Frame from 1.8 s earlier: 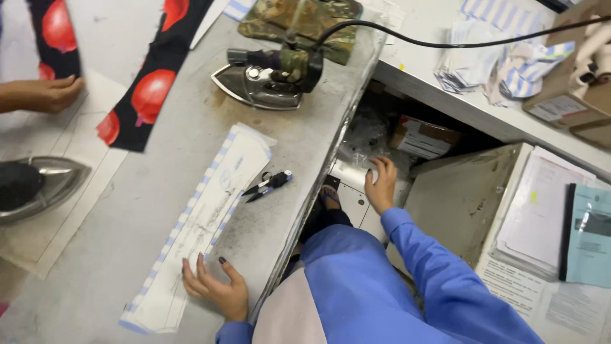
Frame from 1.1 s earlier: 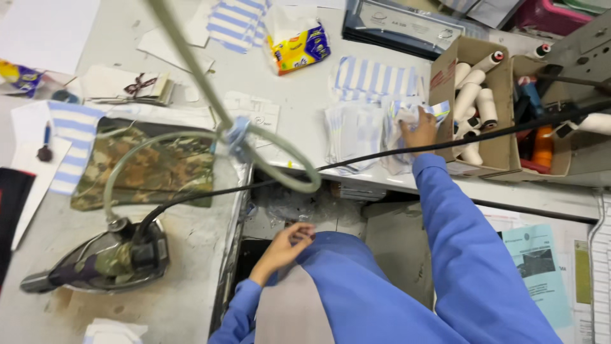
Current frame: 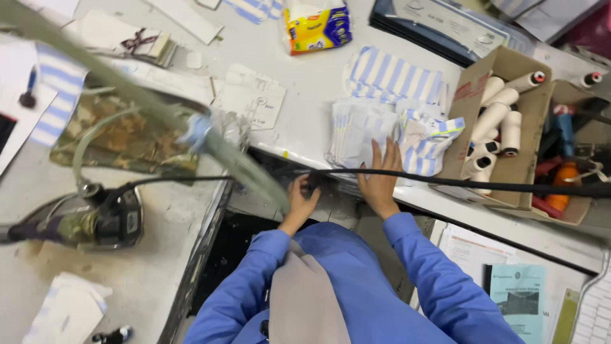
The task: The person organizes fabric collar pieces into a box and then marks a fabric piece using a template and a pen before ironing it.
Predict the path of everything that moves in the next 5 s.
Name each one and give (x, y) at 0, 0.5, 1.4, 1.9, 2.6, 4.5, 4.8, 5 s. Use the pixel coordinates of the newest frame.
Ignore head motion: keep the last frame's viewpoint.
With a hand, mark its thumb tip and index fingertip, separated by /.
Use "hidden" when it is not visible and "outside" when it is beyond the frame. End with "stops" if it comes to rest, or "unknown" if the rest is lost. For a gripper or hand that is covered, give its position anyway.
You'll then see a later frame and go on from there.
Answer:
large brown cardboard box: hidden hidden (290, 121) (303, 136) (326, 259) hidden outside outside
small bundle of white fabric: hidden hidden hidden hidden (285, 256) outside hidden hidden
left hand: (319, 193)/(307, 179) (208, 271)/(179, 263) (143, 274)/(145, 253) (204, 256)/(167, 256) (288, 285)/(254, 266) unknown
right hand: (366, 172)/(374, 145) (293, 249)/(288, 238) (303, 145)/(303, 135) (302, 158)/(302, 158) (347, 316)/(334, 304) outside outside outside

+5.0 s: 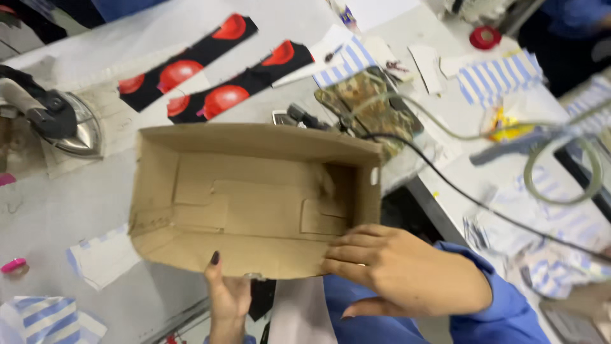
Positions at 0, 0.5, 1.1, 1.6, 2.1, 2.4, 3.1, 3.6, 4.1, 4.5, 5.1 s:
large brown cardboard box: (256, 201) (468, 343) (407, 207) hidden hidden hidden hidden hidden hidden hidden hidden
small brown cardboard box: hidden hidden hidden hidden (414, 202) (385, 240) (412, 262) (426, 242) (426, 244) (423, 253) (418, 268)
stack of white pocket-shaped fabric pieces: (501, 220) (501, 220) (501, 220) (501, 220) (501, 220) (501, 220) (501, 220) (496, 212) (510, 209) (466, 283) (406, 241)
left hand: (219, 260)/(227, 242) outside/(359, 311) (329, 325)/(318, 289) (314, 290)/(309, 260) (306, 277)/(315, 263) (347, 252)/(333, 246) (389, 265)/(379, 231) (404, 250)/(391, 217) (410, 247)/(391, 222) (402, 246)/(390, 228) (388, 264)/(381, 239)
right hand: (344, 308)/(323, 265) outside (404, 228)/(405, 224) (440, 201)/(446, 196) (403, 208)/(402, 210) (367, 255)/(367, 256) (515, 237)/(520, 239) (497, 220)/(511, 230) (511, 217)/(517, 217) (476, 299)/(482, 283) (412, 249)/(414, 242)

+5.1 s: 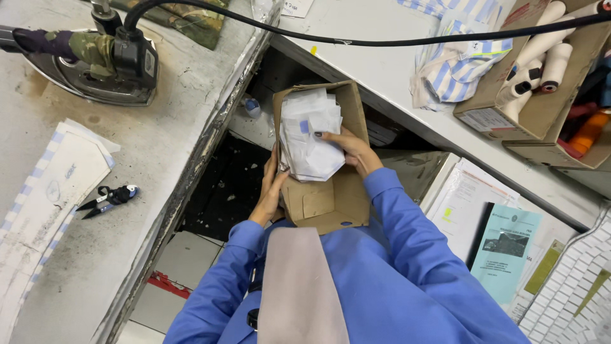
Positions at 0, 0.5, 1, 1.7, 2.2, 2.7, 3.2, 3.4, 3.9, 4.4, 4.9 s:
small brown cardboard box: (323, 161) (334, 153) (332, 152) (322, 159) (323, 164) (316, 167) (313, 169) (309, 168) (315, 168) (326, 165) (333, 162)
stack of white pocket-shaped fabric pieces: (311, 134) (320, 125) (316, 136) (309, 146) (310, 144) (302, 146) (299, 147) (288, 152) (287, 156) (307, 145) (318, 138)
left hand: (287, 175)/(275, 150) (300, 169)/(285, 139) (295, 172)/(280, 142) (287, 180)/(272, 154) (291, 192)/(287, 177) (292, 200)/(267, 172) (291, 204)/(265, 180) (289, 203)/(264, 180) (289, 201)/(270, 179) (298, 202)/(277, 175) (304, 203)/(285, 172)
right hand: (314, 142)/(322, 129) (316, 120)/(351, 107) (325, 116)/(345, 107) (323, 177)/(344, 178) (332, 177)/(344, 167) (342, 173)/(345, 157) (338, 158)/(337, 158) (325, 154)/(329, 152) (349, 152)/(347, 149) (348, 170)/(352, 158) (335, 179)/(342, 179)

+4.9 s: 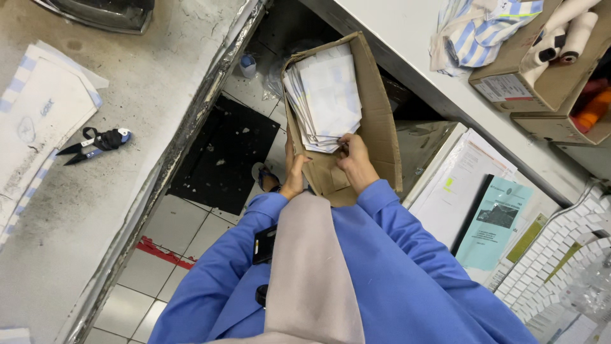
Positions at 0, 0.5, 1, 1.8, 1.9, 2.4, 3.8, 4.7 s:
small brown cardboard box: (342, 122) (350, 103) (387, 50) (411, 3) (405, 6) (405, 0) stops
stack of white pocket-shaped fabric pieces: (323, 98) (333, 76) (380, 25) outside outside stops
stack of white pocket-shaped fabric pieces: hidden hidden hidden hidden hidden outside (487, 10) (507, 66)
tied bundle of blue striped fabric: (482, 31) (482, 31) (482, 31) (482, 31) (482, 31) (477, 26) (598, 86) outside
left hand: (309, 163)/(289, 129) (311, 135)/(304, 108) (360, 58)/(347, 24) outside outside outside (468, 38)/(427, 46) (492, 97)/(474, 89)
right hand: (338, 143)/(344, 144) (351, 126)/(369, 118) (428, 97)/(436, 86) (468, 69)/(474, 66) (475, 55)/(485, 37) (475, 24)/(486, 3) outside outside

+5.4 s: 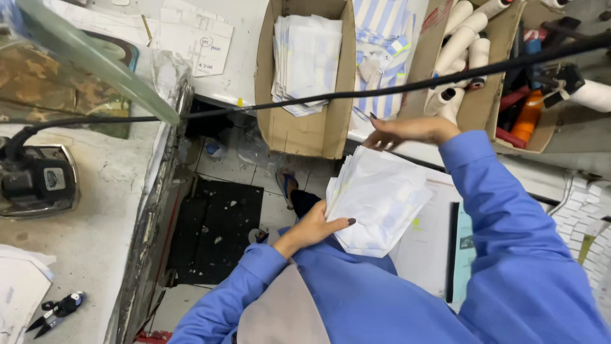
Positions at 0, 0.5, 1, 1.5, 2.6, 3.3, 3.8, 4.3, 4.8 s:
stack of white pocket-shaped fabric pieces: (377, 201) (363, 221) (360, 200) (334, 218) (298, 52) (304, 50) (306, 54) (305, 39) (305, 39)
left hand: (354, 226)/(355, 208) (345, 247)/(337, 209) (292, 223)/(323, 192) (317, 228)/(303, 193) (324, 99)/(287, 105) (320, 103)/(282, 95) (309, 113)/(281, 112) (278, 123)/(265, 93) (267, 122)/(254, 84)
right hand: (368, 122)/(371, 137) (382, 228)/(367, 201) (378, 213)/(372, 173) (343, 228)/(349, 197) (316, 48)/(317, 12) (281, 58)/(288, 24) (392, 31)/(395, 19) (363, 95)/(377, 57) (374, 81)/(378, 67)

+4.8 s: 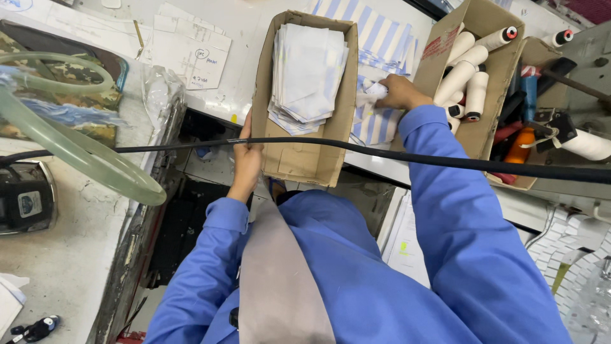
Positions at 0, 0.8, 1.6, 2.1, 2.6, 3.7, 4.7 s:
small brown cardboard box: (304, 100) (376, 122) (387, 122) (375, 128) stops
stack of white pocket-shaped fabric pieces: (307, 73) (360, 102) (356, 111) hidden hidden hidden hidden
tied bundle of blue striped fabric: (375, 107) (419, 88) (387, 92) (381, 101) stops
black thread snips: (36, 330) (36, 330) (36, 330) (36, 330) (36, 330) (70, 330) (53, 289)
striped collar piece with white template: (11, 301) (11, 301) (11, 301) (11, 301) (11, 301) outside (55, 316)
left hand: (263, 151)/(252, 113) (320, 149)/(326, 119) (344, 155)/(339, 122) (204, 310)/(208, 295) outside outside outside
right hand: (373, 110)/(378, 96) (442, 105)/(432, 91) (400, 95)/(407, 69) (295, 223)/(317, 220) (222, 279)/(224, 276) (86, 335)/(63, 332) (52, 290)/(20, 292)

